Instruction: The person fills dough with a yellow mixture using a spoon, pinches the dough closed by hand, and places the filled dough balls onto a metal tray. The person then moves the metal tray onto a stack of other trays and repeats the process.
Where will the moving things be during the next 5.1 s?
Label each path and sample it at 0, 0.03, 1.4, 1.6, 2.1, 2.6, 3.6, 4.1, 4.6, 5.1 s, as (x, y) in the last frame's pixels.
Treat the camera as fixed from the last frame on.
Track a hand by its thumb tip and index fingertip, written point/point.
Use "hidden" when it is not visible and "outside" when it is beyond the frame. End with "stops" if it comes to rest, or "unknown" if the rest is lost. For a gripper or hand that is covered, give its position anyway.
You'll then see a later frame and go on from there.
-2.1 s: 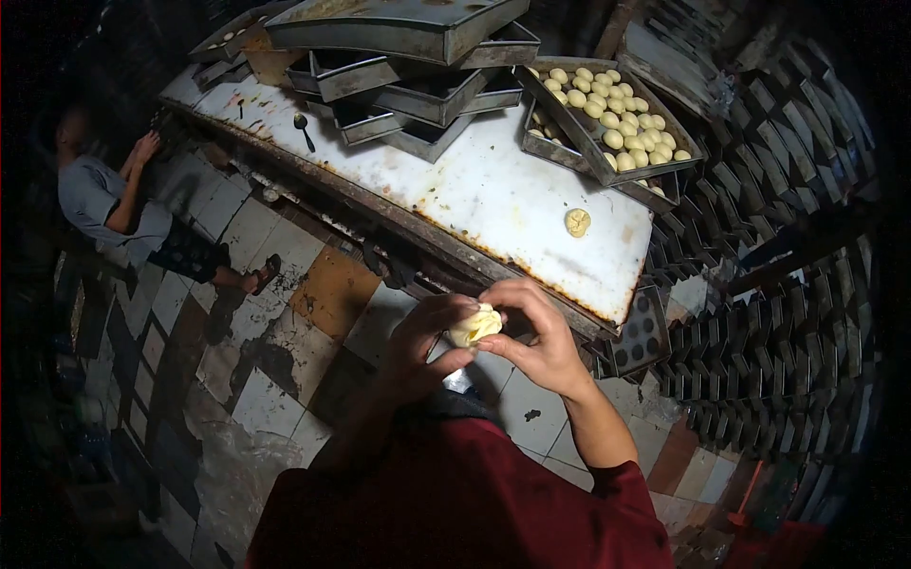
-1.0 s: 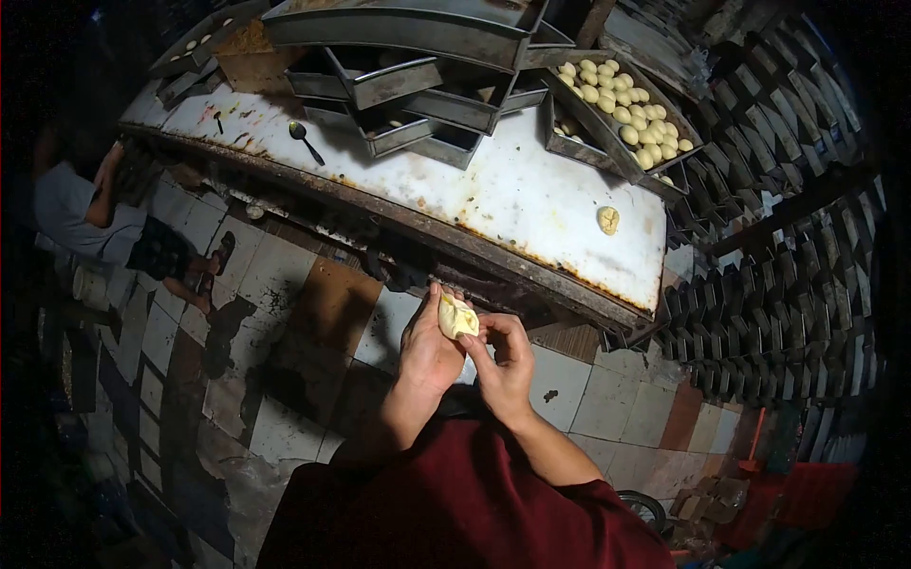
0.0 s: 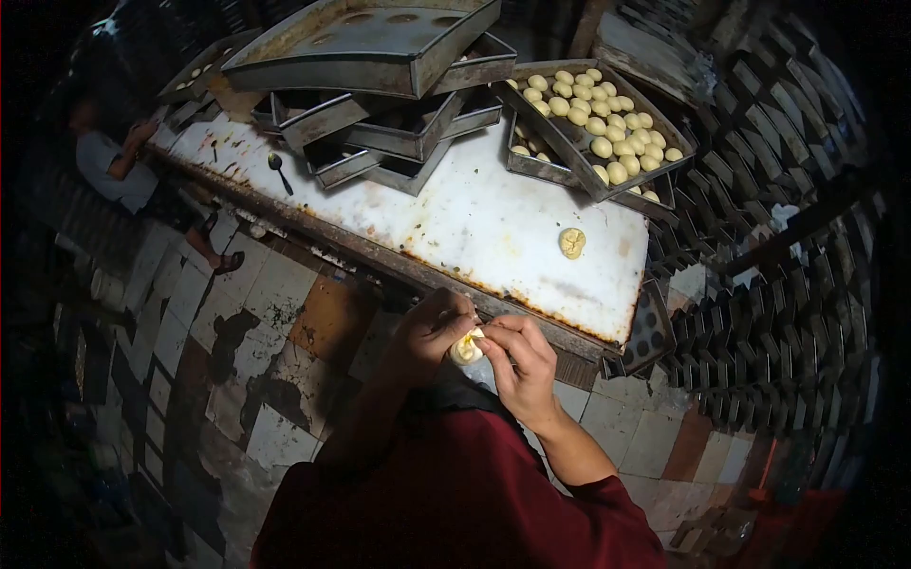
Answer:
pale dough ball: (467, 344) (460, 341) (448, 302) (483, 322) (418, 354) (307, 340) (450, 339) (476, 343) (358, 337) (323, 341)
left hand: (465, 316)/(469, 321) (459, 312)/(464, 316) (446, 314)/(439, 287) (470, 327)/(470, 310) (415, 354)/(417, 340) (310, 346)/(318, 323) (441, 329)/(446, 306) (477, 338)/(480, 320) (354, 344)/(364, 304) (323, 338)/(341, 319)
right hand: (480, 342)/(484, 332) (474, 338)/(478, 328) (462, 329)/(471, 316) (483, 350)/(496, 332) (434, 357)/(436, 345) (317, 347)/(320, 341) (465, 363)/(472, 349) (499, 360)/(501, 346) (377, 351)/(380, 339) (336, 354)/(337, 342)

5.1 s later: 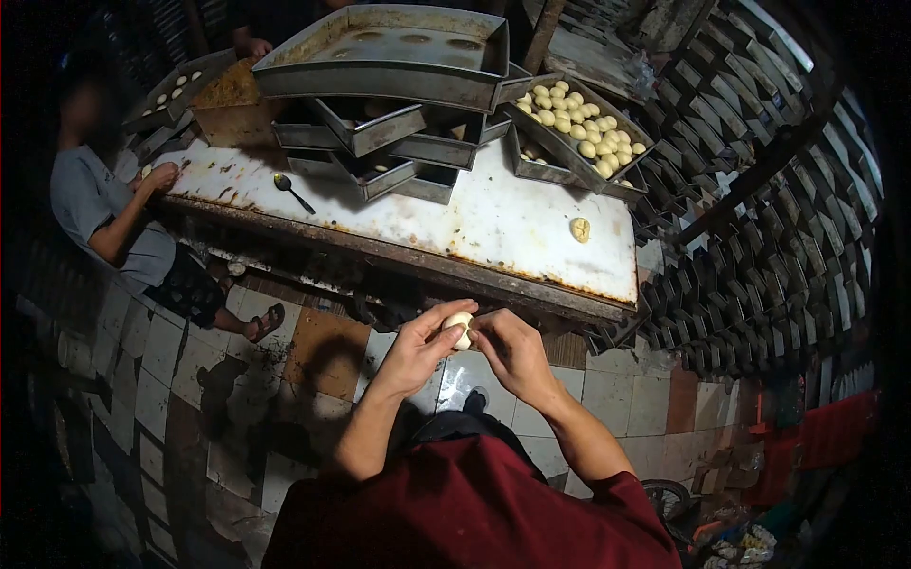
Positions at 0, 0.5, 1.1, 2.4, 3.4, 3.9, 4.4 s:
pale dough ball: (458, 330) (506, 283) (543, 250) (527, 231) (412, 143) (423, 135) hidden
left hand: (460, 327)/(470, 306) (509, 277)/(512, 259) (556, 243)/(543, 228) (533, 220)/(538, 207) (410, 151)/(421, 118) (424, 140)/(428, 103) (412, 138)/(446, 118)
right hand: (476, 338)/(479, 326) (531, 280)/(537, 269) (570, 243)/(569, 230) (549, 231)/(555, 222) (423, 153)/(426, 135) (433, 143)/(443, 123) (410, 110)/(432, 82)

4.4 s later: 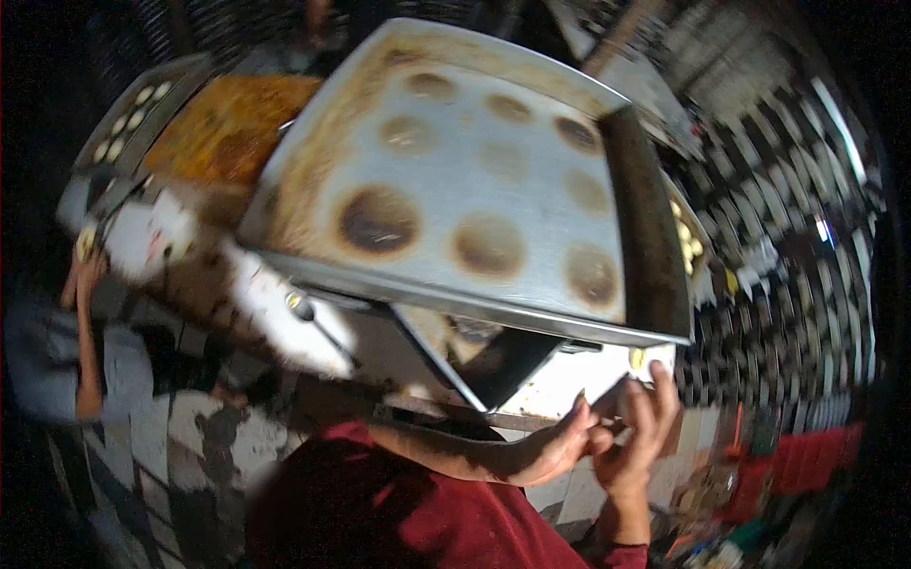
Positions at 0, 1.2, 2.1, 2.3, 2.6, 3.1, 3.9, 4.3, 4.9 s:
pale dough ball: hidden hidden (688, 274) (667, 400) (436, 563) (344, 530) (173, 316) (162, 321) (149, 249)
large metal spoon: (316, 323) (316, 323) (316, 323) (316, 323) (316, 323) (315, 318) (206, 145) (224, 154) (251, 167)
left hand: (558, 401)/(616, 403) (647, 453)/(660, 425) (625, 465)/(627, 450) (598, 494)/(604, 475) (442, 567)/(425, 556) (355, 539)/(338, 518) (162, 334)/(177, 307) (160, 326)/(170, 315) (134, 246)/(157, 236)
right hand: (595, 430)/(632, 383) (758, 238)/(752, 226) (692, 280)/(694, 268) (657, 418)/(672, 397) outside (334, 373)/(345, 364) (170, 182)/(177, 180) (252, 170)/(253, 170) (190, 174)/(192, 174)

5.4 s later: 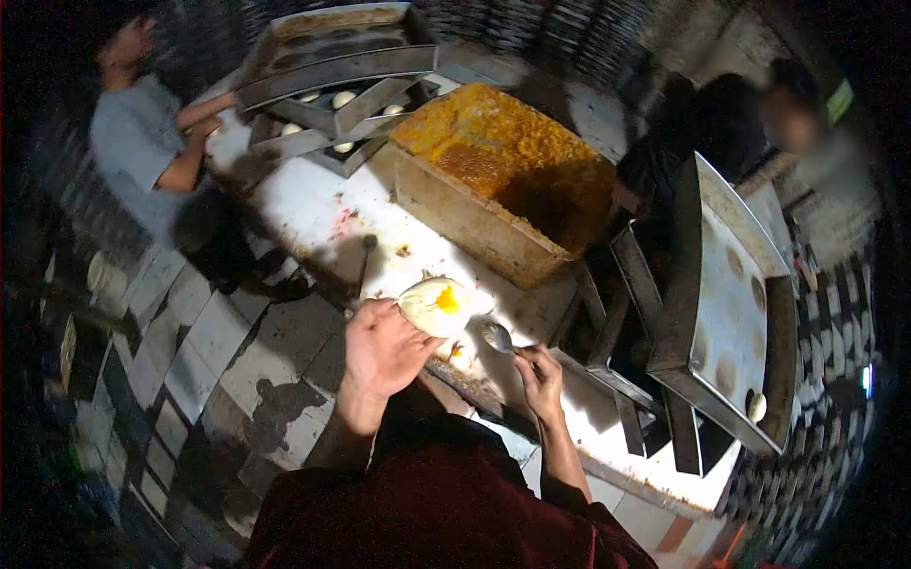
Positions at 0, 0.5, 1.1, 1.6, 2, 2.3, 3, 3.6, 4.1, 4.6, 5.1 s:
pale dough ball: (436, 306) (491, 464) (526, 561) outside (662, 567) outside outside (666, 534) (693, 498) (789, 340) (730, 373)
large metal spoon: (507, 344) (541, 380) stops
left hand: (394, 297)/(439, 285) (507, 510)/(502, 455) outside outside outside outside outside (685, 549)/(695, 540) (712, 511)/(719, 496) (698, 530)/(710, 488) (696, 519)/(710, 483)
right hand: (515, 358)/(516, 357) (550, 461)/(551, 451) outside outside outside outside outside (692, 558)/(696, 553) (697, 534)/(717, 524) (799, 383)/(808, 366) (776, 396)/(755, 351)

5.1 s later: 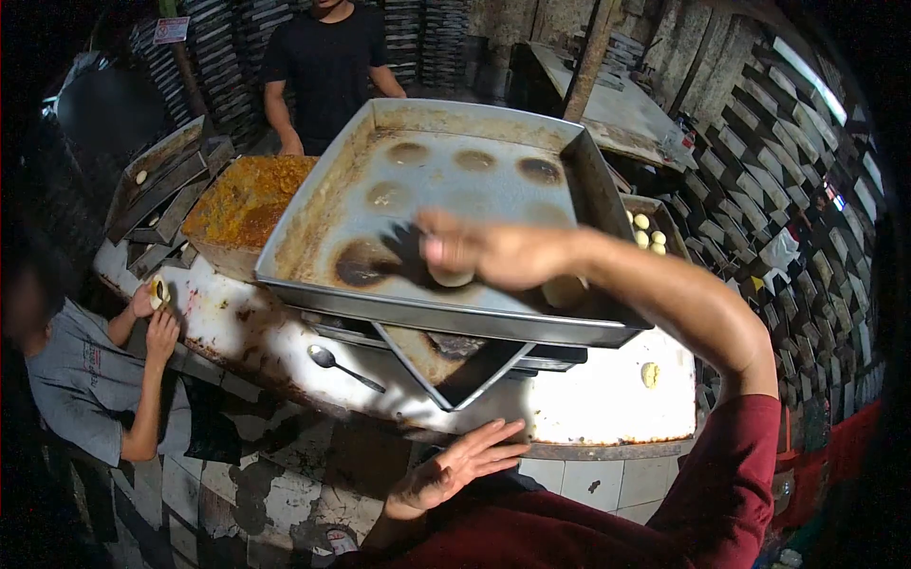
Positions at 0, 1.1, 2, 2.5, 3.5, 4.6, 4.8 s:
pale dough ball: hidden (528, 520) (350, 517) (264, 391) (201, 320) (279, 452) (291, 483)
large metal spoon: (339, 367) (339, 367) (332, 361) (236, 322) (223, 222) (333, 369) (333, 369)
left hand: (441, 472)/(502, 416) (505, 529)/(519, 502) (353, 520)/(346, 508) (269, 406)/(257, 375) (190, 309)/(208, 308) (264, 457)/(275, 425) (288, 490)/(292, 464)
right hand: (433, 246)/(428, 220) (546, 525)/(542, 519) (346, 366)/(349, 357) (238, 321)/(233, 312) (225, 219)/(224, 217) (273, 429)/(275, 434) (274, 459)/(276, 455)

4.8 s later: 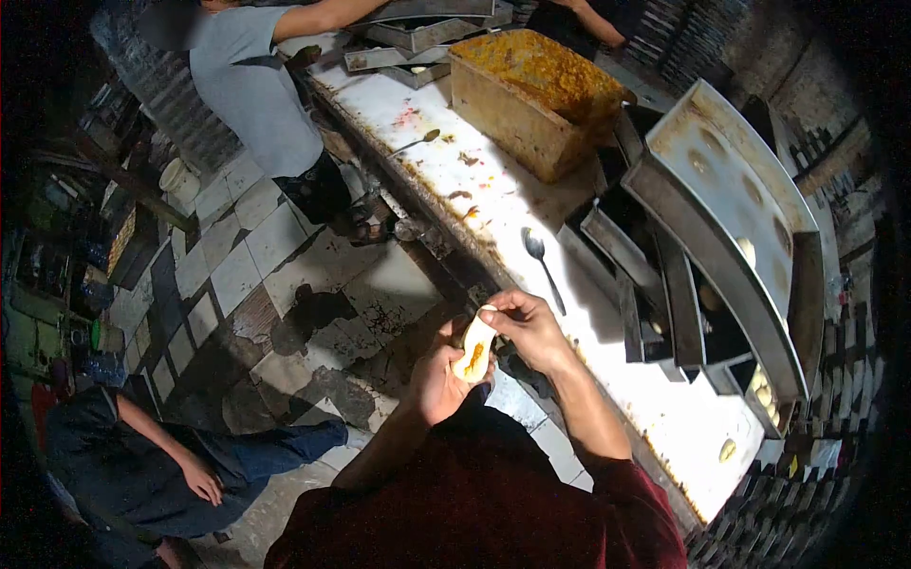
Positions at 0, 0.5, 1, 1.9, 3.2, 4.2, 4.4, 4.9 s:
pale dough ball: (474, 347) (501, 451) (617, 497) (684, 485) (700, 433) (699, 198) stops
left hand: (462, 352)/(481, 328) (497, 464)/(510, 443) (637, 529)/(657, 513) (714, 509)/(720, 488) (726, 430)/(735, 426) (671, 441)/(695, 430) (677, 441)/(689, 425) (675, 485)/(681, 466)
right hand: (483, 314)/(484, 310) (514, 475)/(519, 462) (639, 519)/(646, 513) (720, 500)/(723, 494) (708, 473)/(722, 457) (875, 258)/(871, 238) (788, 339)/(789, 342) (754, 352)/(761, 351)

